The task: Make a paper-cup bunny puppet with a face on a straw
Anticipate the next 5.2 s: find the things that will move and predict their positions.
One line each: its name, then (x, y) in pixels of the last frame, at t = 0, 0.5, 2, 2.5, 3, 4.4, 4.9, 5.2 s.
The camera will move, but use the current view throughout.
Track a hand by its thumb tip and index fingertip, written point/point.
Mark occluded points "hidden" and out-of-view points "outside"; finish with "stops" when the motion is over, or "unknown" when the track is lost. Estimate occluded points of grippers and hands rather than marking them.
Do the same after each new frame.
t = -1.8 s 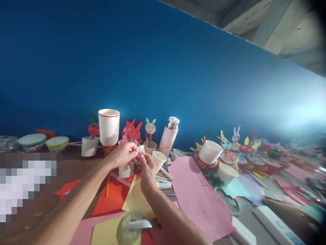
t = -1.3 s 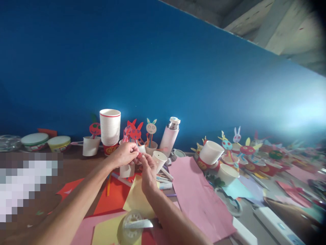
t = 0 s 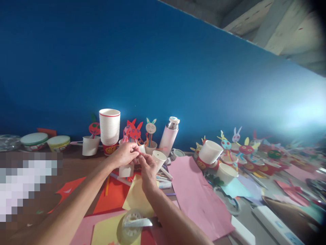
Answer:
white paper-cup bunny puppet with pink face on a blue straw: (126, 171) (125, 171) (125, 172) (124, 173) (124, 173) (126, 166) stops
left hand: (140, 154)/(140, 155) (140, 155)/(140, 154) (138, 157)/(140, 156) (138, 156)/(140, 156) (139, 156)/(141, 156) (132, 135)/(134, 137) (112, 167)/(113, 168) (113, 172)/(115, 172)
right hand: (141, 155)/(138, 155) (141, 155)/(138, 156) (141, 155)/(138, 158) (141, 155)/(140, 159) (141, 156)/(140, 157) (140, 155)/(139, 152) (125, 172)/(139, 158) (125, 173)/(138, 156)

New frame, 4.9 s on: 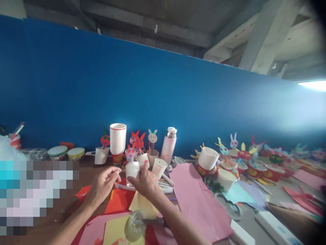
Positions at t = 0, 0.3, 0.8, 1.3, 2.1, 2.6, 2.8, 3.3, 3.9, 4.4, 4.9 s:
white paper-cup bunny puppet with pink face on a blue straw: (132, 169) (132, 170) (140, 169) (133, 177) (137, 182) (138, 182) (138, 182) (134, 180) (136, 182) stops
left hand: (121, 171)/(121, 172) (122, 175)/(123, 176) (128, 178)/(130, 180) (129, 179)/(132, 173) (132, 183)/(134, 176) (134, 185)/(137, 177) (133, 184)/(137, 177) (127, 181)/(130, 179) (130, 183)/(133, 178) (135, 185)/(138, 176) (135, 186)/(138, 176)
right hand: (131, 177)/(143, 165) (131, 178)/(142, 163) (144, 178)/(150, 166) (144, 180)/(146, 173) (157, 170)/(156, 174) (157, 171)/(156, 174) (158, 169)/(156, 170) (163, 163)/(160, 166) (155, 169)/(153, 169) (156, 171)/(155, 174) (158, 167)/(156, 164)

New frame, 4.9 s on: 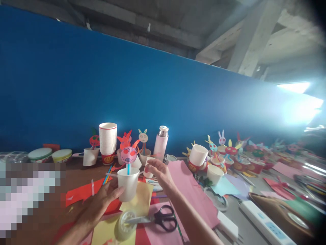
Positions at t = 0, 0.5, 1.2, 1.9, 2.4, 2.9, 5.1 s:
white paper-cup bunny puppet with pink face on a blue straw: (128, 182) (125, 174) (142, 163) (144, 162) (153, 159) (154, 170) (145, 178)
small yellow paper square: (139, 199) (139, 199) (139, 199) (139, 199) (139, 199) (140, 195) (100, 195)
left hand: (124, 185)/(128, 175) (121, 178)/(125, 174) (103, 174)/(103, 177) (84, 175)/(82, 183) (137, 205)/(138, 214) (134, 186)/(133, 184) (133, 200)/(135, 200)
right hand: (149, 165)/(147, 162) (131, 184)/(132, 178) (141, 171)/(141, 166) (143, 170)/(144, 163) (154, 164)/(153, 158) (153, 181)/(155, 173) (146, 189)/(148, 183)

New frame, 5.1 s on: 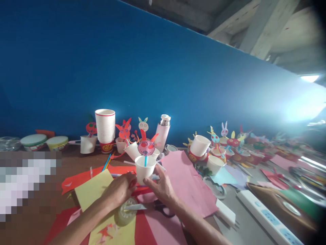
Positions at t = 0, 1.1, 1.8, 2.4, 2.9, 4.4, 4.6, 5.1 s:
white paper-cup bunny puppet with pink face on a blue straw: (145, 167) (147, 166) (135, 180) (134, 178) (134, 178) (130, 175) stops
left hand: (133, 188)/(134, 188) (124, 169)/(124, 170) (106, 149)/(104, 153) (133, 173)/(128, 182) (123, 165)/(120, 171) (144, 186)/(137, 198) (142, 184)/(138, 195) (144, 187)/(138, 197)
right hand: (146, 179)/(148, 173) (147, 178)/(148, 170) (137, 193)/(143, 186) (137, 192)/(139, 184) (148, 183)/(147, 184) (152, 179)/(148, 179) (150, 182)/(146, 183) (152, 188)/(145, 184)

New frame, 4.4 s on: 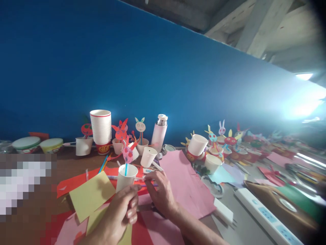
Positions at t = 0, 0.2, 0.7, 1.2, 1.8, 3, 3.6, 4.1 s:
white paper-cup bunny puppet with pink face on a blue straw: (126, 177) (125, 177) (127, 177) (129, 175) (130, 176) (128, 177) (134, 171) (131, 177)
left hand: (141, 187)/(133, 200) (139, 185)/(134, 197) (141, 188)/(135, 199) (138, 188)/(134, 197) (137, 188)/(131, 198) (142, 185)/(138, 199) (135, 191)/(128, 205) (124, 175)/(127, 168)
right hand: (149, 180)/(145, 181) (147, 183)/(143, 184) (149, 190)/(142, 186) (148, 192)/(141, 185) (143, 192)/(138, 188) (146, 186)/(142, 186) (154, 175)/(153, 168) (154, 175)/(153, 165)

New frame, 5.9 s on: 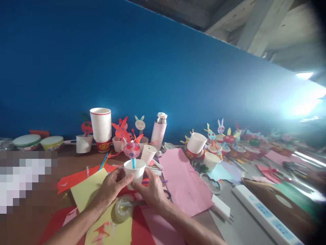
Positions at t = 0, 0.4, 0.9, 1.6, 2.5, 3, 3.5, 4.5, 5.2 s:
white paper-cup bunny puppet with pink face on a blue straw: (134, 171) (135, 174) (133, 176) (133, 175) (129, 171) (123, 174) stops
black-handled scissors: (143, 203) (143, 203) (143, 203) (143, 203) (143, 203) (143, 203) (143, 203) (147, 192) (140, 180)
left hand: (133, 174)/(131, 172) (101, 157)/(108, 158) (91, 154)/(102, 155) (102, 157)/(109, 158) (120, 167)/(119, 166) (114, 162)/(112, 162) (69, 138)/(76, 138) (119, 165)/(121, 170) (127, 172)/(131, 171)
right hand: (134, 183)/(137, 174) (136, 185)/(139, 175) (136, 189)/(138, 181) (138, 186)/(142, 179) (150, 175)/(152, 181) (134, 204)/(132, 210) outside (147, 198)/(143, 196) (142, 183)/(138, 188)

